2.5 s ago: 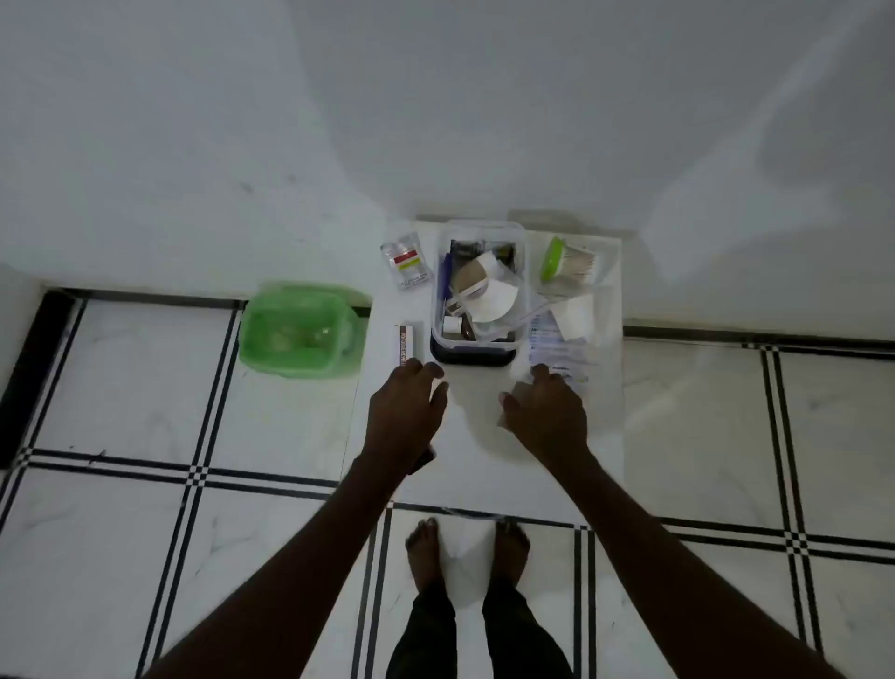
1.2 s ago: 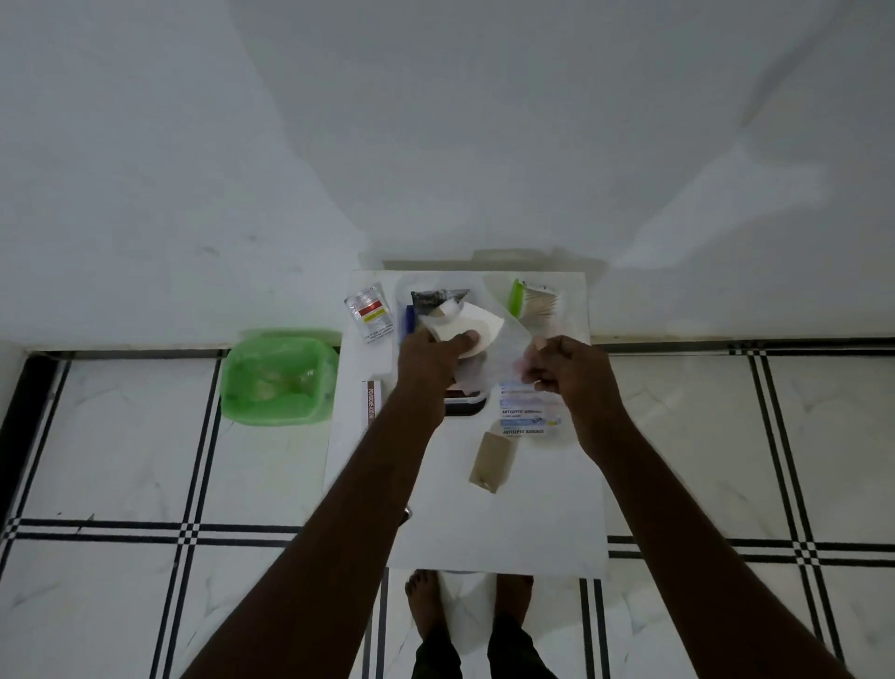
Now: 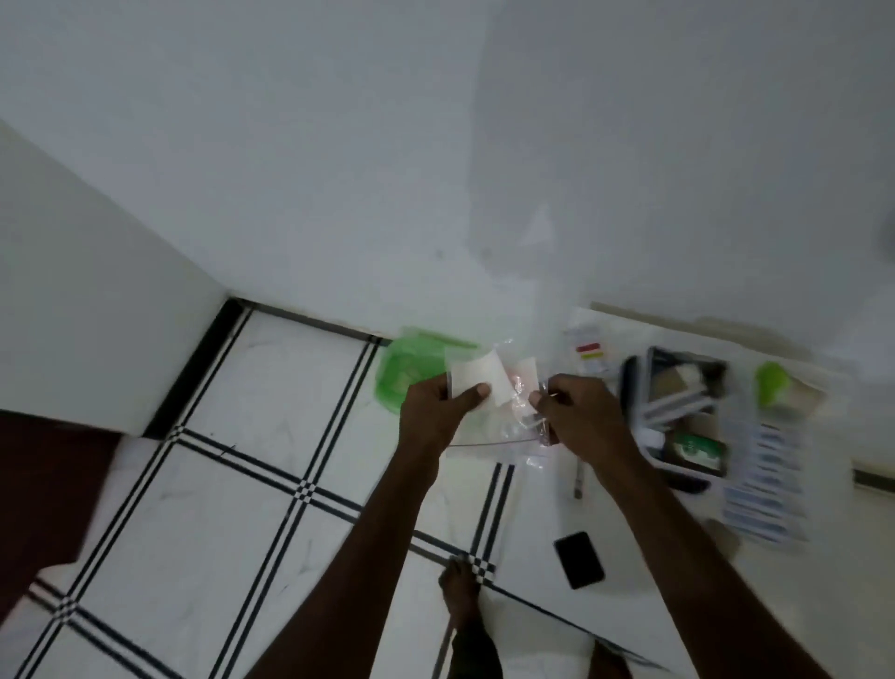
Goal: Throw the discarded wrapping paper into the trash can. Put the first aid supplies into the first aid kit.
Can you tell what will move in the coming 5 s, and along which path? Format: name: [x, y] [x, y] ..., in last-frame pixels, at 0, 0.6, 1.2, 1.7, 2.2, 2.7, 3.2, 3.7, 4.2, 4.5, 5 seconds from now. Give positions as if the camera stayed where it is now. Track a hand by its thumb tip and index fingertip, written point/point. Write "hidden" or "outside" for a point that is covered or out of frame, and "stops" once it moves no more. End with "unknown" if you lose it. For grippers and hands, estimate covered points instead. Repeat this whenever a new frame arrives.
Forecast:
white paper and clear plastic wrappers: [495, 396] [419, 378] [438, 380] stops
small flat black item: [579, 560] [579, 560] [579, 560] [579, 560] [589, 567] [599, 573] [661, 396] [676, 352] [662, 357] stops
beige bandage roll: [720, 539] [720, 539] [720, 539] [720, 539] [723, 554] [734, 539] [747, 412] [693, 386] [676, 398] [671, 414] [710, 425]
left hand: [487, 389]/[480, 383] [391, 373]/[387, 383] [396, 347]/[404, 348] [622, 381]/[640, 381] [614, 569]/[618, 534] [606, 584]/[599, 555] [661, 395]/[660, 388] [668, 355]/[664, 354] [652, 341]/[651, 343] [631, 362]/[637, 359] [667, 371]/[672, 365]
right hand: [536, 396]/[537, 412] [425, 380]/[435, 385] [426, 342]/[422, 347] [720, 378]/[702, 382] [688, 553]/[736, 545] [705, 550]/[748, 534] [736, 425]/[761, 388] [691, 424]/[706, 396] [679, 416]/[681, 393] [675, 423]/[659, 389] [749, 401]/[746, 377]

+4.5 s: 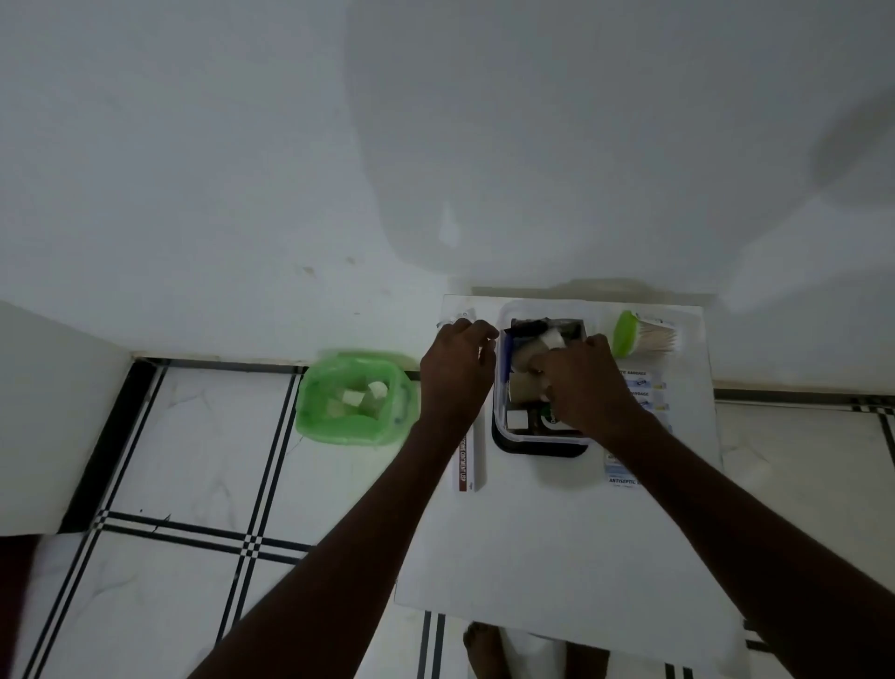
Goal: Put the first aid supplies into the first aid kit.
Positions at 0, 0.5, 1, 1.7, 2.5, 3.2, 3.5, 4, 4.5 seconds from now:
beige bandage roll: [527, 386] [546, 388] stops
cotton swab tub with green lid: [645, 335] [645, 335] [647, 338] [563, 360] [556, 347] stops
long white ointment box: [466, 458] [466, 458] [466, 458] [471, 426] [544, 367] [587, 357] stops
long white ointment box: [545, 379] [545, 379] hidden hidden hidden [615, 359] hidden hidden hidden
left hand: [487, 341]/[494, 336] [512, 343]/[520, 336] [635, 361]/[627, 337] [480, 439]/[459, 420] [544, 340]/[526, 316] [570, 333]/[572, 315] [563, 366]/[562, 323] [556, 368]/[548, 337] [594, 401]/[593, 386]
right hand: [546, 393]/[528, 361] [597, 357]/[592, 333] [643, 370]/[650, 318] [559, 388]/[569, 332] [605, 338]/[597, 316] [582, 358]/[598, 334] [593, 367]/[606, 329] [588, 369]/[590, 322] [626, 436]/[679, 409]

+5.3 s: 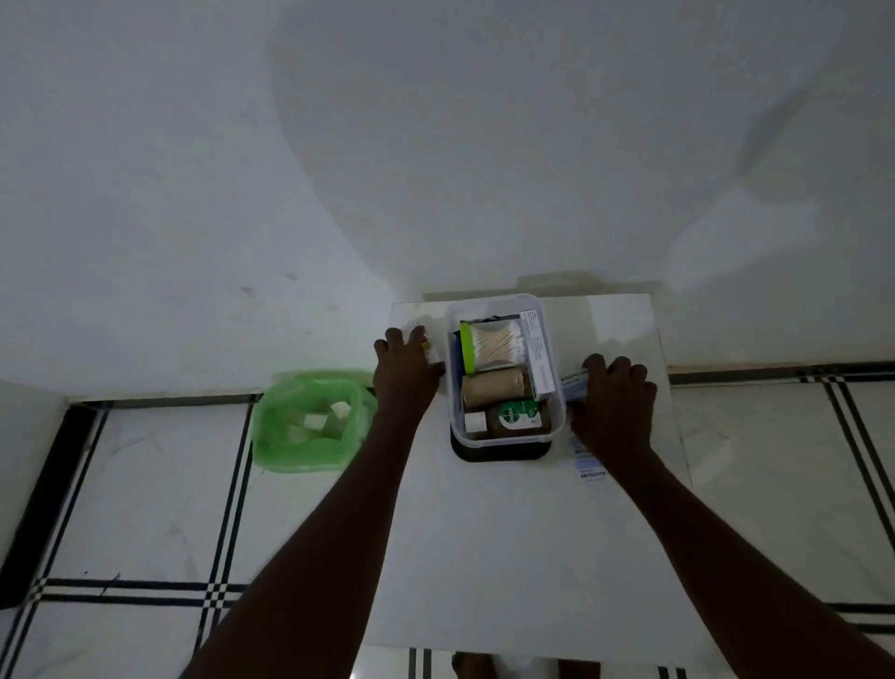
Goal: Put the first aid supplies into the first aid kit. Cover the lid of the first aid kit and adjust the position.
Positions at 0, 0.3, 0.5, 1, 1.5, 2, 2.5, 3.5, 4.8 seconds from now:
cotton swab tub with green lid: [492, 346] [492, 346] [492, 346] [492, 346] [492, 346] [492, 346] [421, 359] hidden hidden
strip of blue and white adhesive bandages: [582, 417] [587, 404] [602, 335] [493, 381] [496, 376] [487, 372] [446, 386] hidden hidden
silver pill pack with red and yellow label: [425, 343] [413, 348] [413, 356] [417, 373] [495, 387] [503, 396] [468, 410] hidden hidden
black lid with first aid label: [501, 451] [501, 451] [501, 451] [501, 451] [501, 451] [501, 451] [527, 399] [481, 408] [479, 399]
clear plastic first aid box: [503, 372] [503, 372] [503, 372] [503, 372] [503, 372] [501, 374] [467, 393] [493, 399] [489, 399]
left hand: [437, 365]/[418, 329] [431, 380]/[414, 352] [432, 379]/[413, 369] [403, 395]/[377, 367] [490, 403]/[470, 356] [453, 381]/[448, 380] [414, 408]/[416, 417] [439, 393]/[431, 378] [436, 388]/[432, 373]
right hand: [569, 414]/[594, 378] [588, 381]/[605, 364] [598, 338]/[609, 313] [472, 375]/[480, 341] [532, 372]/[538, 350] [574, 407]/[571, 411] [555, 421]/[560, 430] [467, 417]/[474, 401] [536, 389]/[551, 380]

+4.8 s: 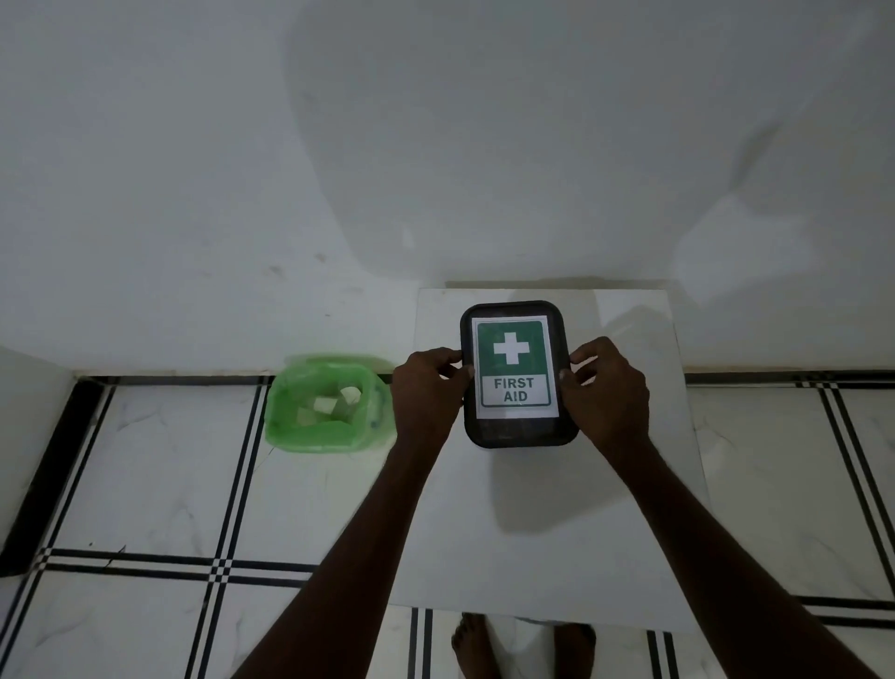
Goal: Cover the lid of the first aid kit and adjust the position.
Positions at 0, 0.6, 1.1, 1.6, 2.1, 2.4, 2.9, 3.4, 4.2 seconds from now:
black lid with first aid label: [516, 374] [525, 375] [540, 387] [537, 385] [540, 386] [543, 383] [550, 384] [549, 391] [544, 394]
clear plastic first aid box: [516, 379] [520, 381] [536, 394] [530, 394] [531, 394] [532, 392] [538, 391] [539, 397] [539, 400]
left hand: [469, 365]/[464, 352] [469, 371]/[466, 363] [483, 372]/[478, 370] [476, 377]/[474, 371] [483, 381]/[481, 372] [483, 372]/[480, 357] [493, 371]/[483, 359] [498, 377]/[486, 353] [494, 327]/[485, 333]
right hand: [563, 370]/[578, 363] [571, 373]/[580, 379] [585, 373]/[587, 398] [583, 369]/[595, 390] [579, 368]/[594, 388] [582, 368]/[592, 394] [585, 365]/[593, 375] [553, 291]/[559, 315] [569, 328]/[580, 336]

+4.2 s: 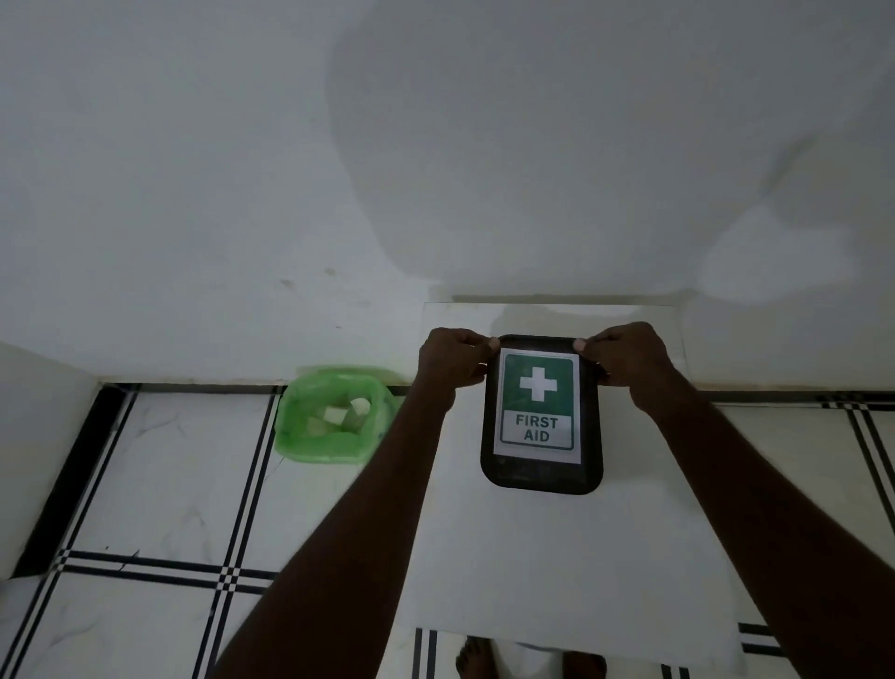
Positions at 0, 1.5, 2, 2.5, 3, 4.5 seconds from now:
black lid with first aid label: [541, 413] [543, 418] [544, 420] [544, 422] [546, 422] [554, 358]
clear plastic first aid box: [541, 417] [542, 424] [544, 426] [544, 428] [545, 428] [553, 364]
left hand: [496, 343]/[487, 349] [500, 417]/[486, 428] [503, 452]/[490, 462] [501, 477]/[486, 470] [504, 481]/[494, 474] [512, 367]/[503, 365]
right hand: [573, 345]/[584, 353] [587, 415]/[601, 442] [583, 461]/[594, 481] [577, 486]/[589, 480] [575, 481]/[582, 482] [589, 367]/[605, 362]

